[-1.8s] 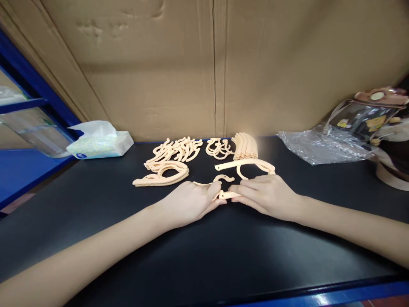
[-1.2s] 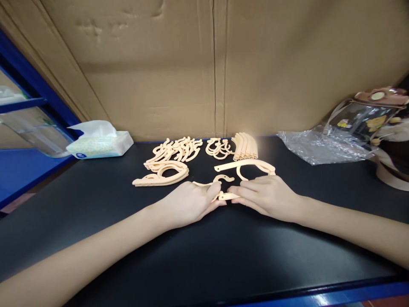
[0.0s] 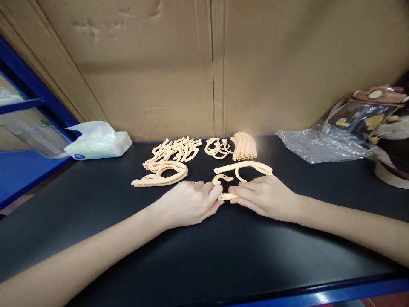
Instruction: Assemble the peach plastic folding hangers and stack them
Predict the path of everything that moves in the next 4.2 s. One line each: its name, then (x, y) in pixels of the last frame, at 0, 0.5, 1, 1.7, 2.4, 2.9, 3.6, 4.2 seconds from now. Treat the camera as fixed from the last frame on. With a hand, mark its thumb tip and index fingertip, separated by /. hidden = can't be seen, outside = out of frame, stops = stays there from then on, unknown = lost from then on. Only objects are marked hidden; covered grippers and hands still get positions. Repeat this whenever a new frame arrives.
peach plastic hanger clip: (217, 199) (215, 199) (213, 199) (211, 196) (221, 200) (223, 199) (213, 201) (214, 187)
left hand: (221, 199)/(209, 200) (220, 198)/(210, 201) (219, 198)/(212, 198) (215, 196)/(217, 194) (222, 202)/(215, 203) (224, 202)/(216, 204) (221, 201)/(218, 202) (222, 191)/(209, 199)
right hand: (233, 200)/(235, 195) (233, 200)/(233, 195) (234, 197)/(230, 192) (234, 195)/(223, 187) (229, 199)/(235, 198) (230, 201)/(235, 203) (232, 202)/(238, 197) (233, 195)/(229, 194)

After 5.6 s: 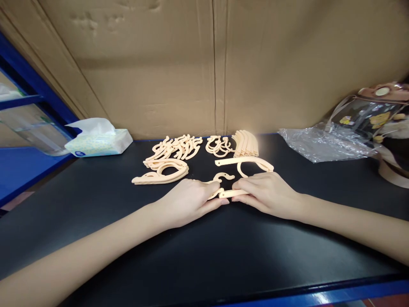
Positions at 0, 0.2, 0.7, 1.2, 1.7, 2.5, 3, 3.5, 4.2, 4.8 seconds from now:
peach plastic folding hanger: (259, 163) (259, 164) (258, 168) (258, 168) (258, 168) (257, 168) (242, 169) (244, 179) (239, 167) (239, 172)
left hand: (226, 200)/(212, 201) (226, 201)/(212, 202) (225, 199)/(210, 197) (222, 198)/(209, 198) (222, 197)/(209, 198) (223, 201)/(211, 202) (221, 197)/(213, 198) (218, 209)/(213, 210) (204, 179)/(220, 177) (207, 186)/(218, 190)
right hand: (234, 197)/(237, 195) (235, 197)/(238, 196) (236, 198)/(237, 197) (235, 199)/(232, 196) (234, 198)/(233, 196) (235, 199)/(238, 199) (243, 179)/(241, 183) (240, 173)/(236, 175) (242, 163)/(237, 167) (240, 167)/(235, 169)

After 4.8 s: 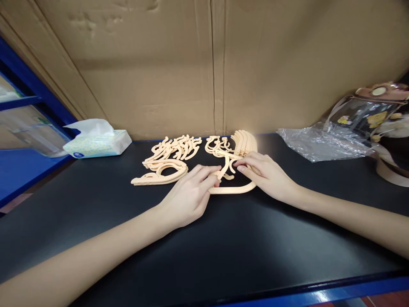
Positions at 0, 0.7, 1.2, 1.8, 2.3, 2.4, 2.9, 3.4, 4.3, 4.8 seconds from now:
peach plastic folding hanger: (238, 172) (239, 183) (241, 185) (230, 186) (230, 186) (230, 187) (229, 188) (221, 195) (207, 191) (206, 189)
peach plastic hanger clip: (221, 175) (221, 175) (221, 175) (216, 177) (214, 174) (214, 174) (219, 174) (239, 175) (251, 189) (255, 185)
left hand: (206, 187)/(218, 190) (221, 197)/(220, 192) (221, 196)/(222, 191) (222, 194)/(217, 185) (222, 195)/(226, 182) (223, 196)/(228, 185) (219, 190)/(219, 189) (215, 189)/(212, 191) (200, 180)/(212, 180) (201, 178)/(209, 181)
right hand: (239, 167)/(234, 169) (238, 170)/(234, 169) (238, 171)/(233, 169) (237, 184)/(229, 181) (237, 187)/(228, 181) (236, 187)/(228, 181) (236, 188)/(226, 184) (242, 181)/(246, 186) (251, 179)/(242, 185) (254, 183)/(250, 183)

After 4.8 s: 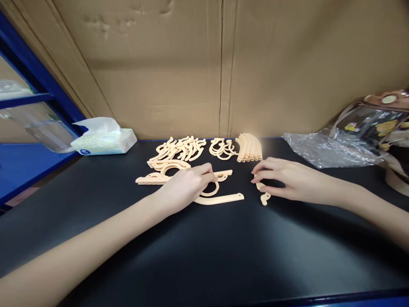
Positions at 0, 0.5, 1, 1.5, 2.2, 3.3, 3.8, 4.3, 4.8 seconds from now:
peach plastic folding hanger: (211, 192) (215, 190) (220, 194) (222, 192) (224, 190) (226, 190) stops
peach plastic hanger clip: (262, 189) (257, 182) (254, 181) (252, 184) (254, 189) (252, 188) (251, 192) stops
left hand: (207, 180)/(215, 183) (223, 192)/(226, 185) (227, 201)/(222, 204) (229, 197)/(224, 202) (227, 198)/(226, 202) (228, 197)/(226, 201) (229, 201)/(230, 202) (230, 200)/(231, 200) (230, 200)/(229, 204)
right hand: (261, 188)/(256, 187) (251, 187)/(253, 181) (253, 184)/(257, 186) (252, 184)/(255, 194) (246, 193)/(257, 199) (243, 190)/(256, 196) (246, 194)/(254, 199) (246, 193)/(255, 195) (244, 196)/(251, 195)

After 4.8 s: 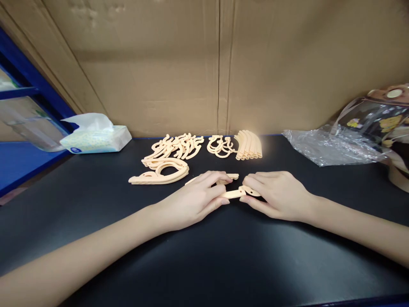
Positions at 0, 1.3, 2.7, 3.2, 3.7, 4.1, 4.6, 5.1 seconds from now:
peach plastic folding hanger: (224, 193) (224, 194) (226, 195) (227, 197) (227, 196) (227, 196) (218, 197) (212, 195)
peach plastic hanger clip: (251, 192) (251, 191) (251, 195) (253, 197) (254, 197) (255, 198) (258, 200) (251, 217)
left hand: (228, 201)/(227, 204) (228, 202)/(226, 205) (228, 203)/(227, 206) (229, 206)/(229, 206) (229, 205)/(230, 206) (230, 205)/(231, 205) (230, 206)/(225, 196) (214, 193)/(229, 185)
right hand: (242, 196)/(250, 195) (240, 195)/(256, 201) (243, 198)/(255, 197) (243, 200)/(256, 196) (244, 199)/(255, 197) (244, 200)/(256, 198) (245, 203)/(258, 201) (250, 222)/(250, 225)

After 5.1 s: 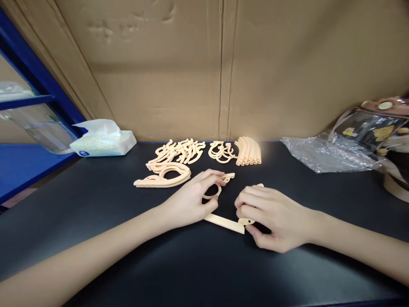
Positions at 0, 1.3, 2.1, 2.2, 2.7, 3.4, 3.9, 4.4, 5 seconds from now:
peach plastic folding hanger: (213, 199) (217, 196) (217, 196) (218, 196) (223, 197) (226, 196) (233, 196) (228, 195) (228, 190)
left hand: (215, 197)/(229, 189) (221, 193)/(226, 189) (223, 196)/(227, 186) (223, 196)/(227, 186) (210, 187)/(226, 183) (210, 189)/(228, 180) (218, 201)/(230, 180) (230, 211)/(226, 171) (230, 209)/(230, 172)
right hand: (248, 225)/(248, 228) (247, 220)/(230, 221) (248, 213)/(228, 214) (248, 212)/(228, 211) (251, 192)/(231, 197) (245, 185)/(239, 185) (240, 188)/(236, 182) (238, 206)/(226, 188) (242, 180)/(250, 191)

